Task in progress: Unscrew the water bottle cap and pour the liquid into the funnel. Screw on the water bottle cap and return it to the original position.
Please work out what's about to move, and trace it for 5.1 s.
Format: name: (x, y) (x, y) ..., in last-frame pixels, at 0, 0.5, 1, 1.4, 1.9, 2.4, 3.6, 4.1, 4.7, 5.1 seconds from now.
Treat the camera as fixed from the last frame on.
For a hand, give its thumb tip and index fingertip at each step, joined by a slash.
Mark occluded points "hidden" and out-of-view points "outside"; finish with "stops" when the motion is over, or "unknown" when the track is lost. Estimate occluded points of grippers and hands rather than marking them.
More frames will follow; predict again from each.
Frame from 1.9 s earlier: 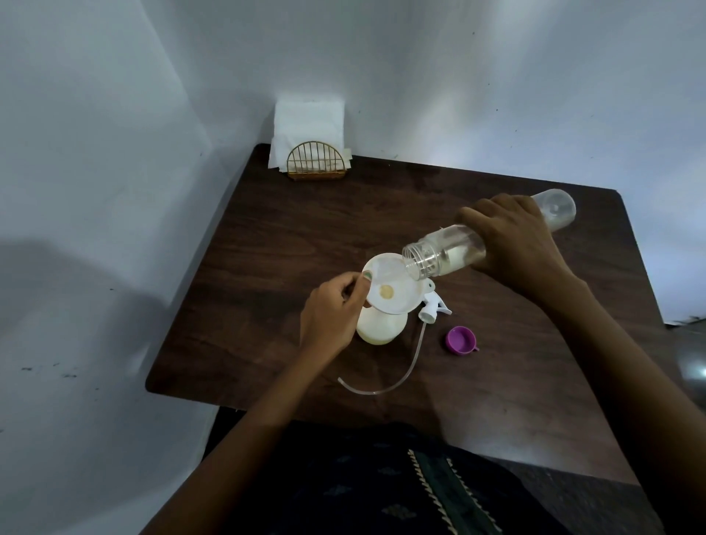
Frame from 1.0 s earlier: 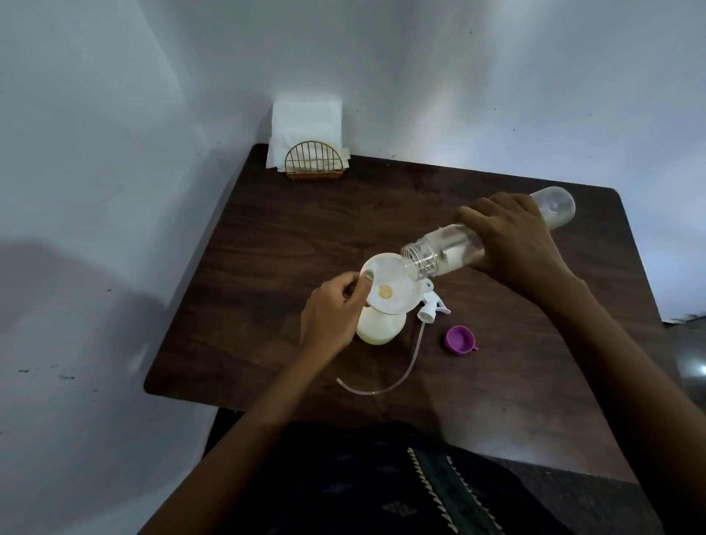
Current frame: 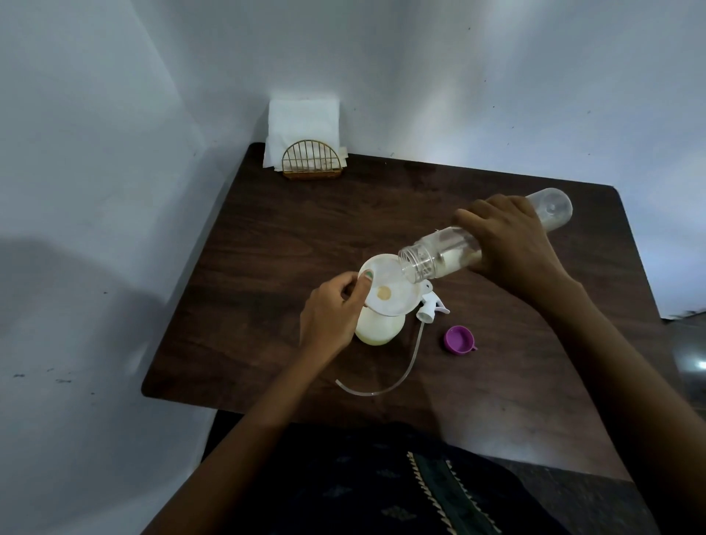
clear plastic water bottle: (485, 235) (470, 248) (477, 227) (476, 196) (466, 169) (448, 165) (448, 130) (444, 151) (440, 150) (437, 154)
purple bottle cap: (459, 340) (459, 340) (459, 340) (459, 340) (459, 340) (466, 337) (492, 9) (501, 28) (490, 34) (485, 46)
left hand: (369, 272)/(366, 299) (367, 268)/(371, 293) (352, 235)/(323, 214) (520, 198)/(489, 164) (506, 159)/(483, 136) (485, 149)/(460, 131) (510, 91)/(465, 72) (493, 118)/(462, 92) (489, 119)/(454, 94) (485, 127)/(455, 98)
right hand: (466, 256)/(461, 225) (450, 269)/(450, 237) (444, 243)/(451, 217) (449, 196)/(451, 178) (438, 280)/(465, 231) (453, 352)/(459, 323) (478, 41)/outside outside/(491, 5) (483, 45)/(450, 18) outside/(511, 31)

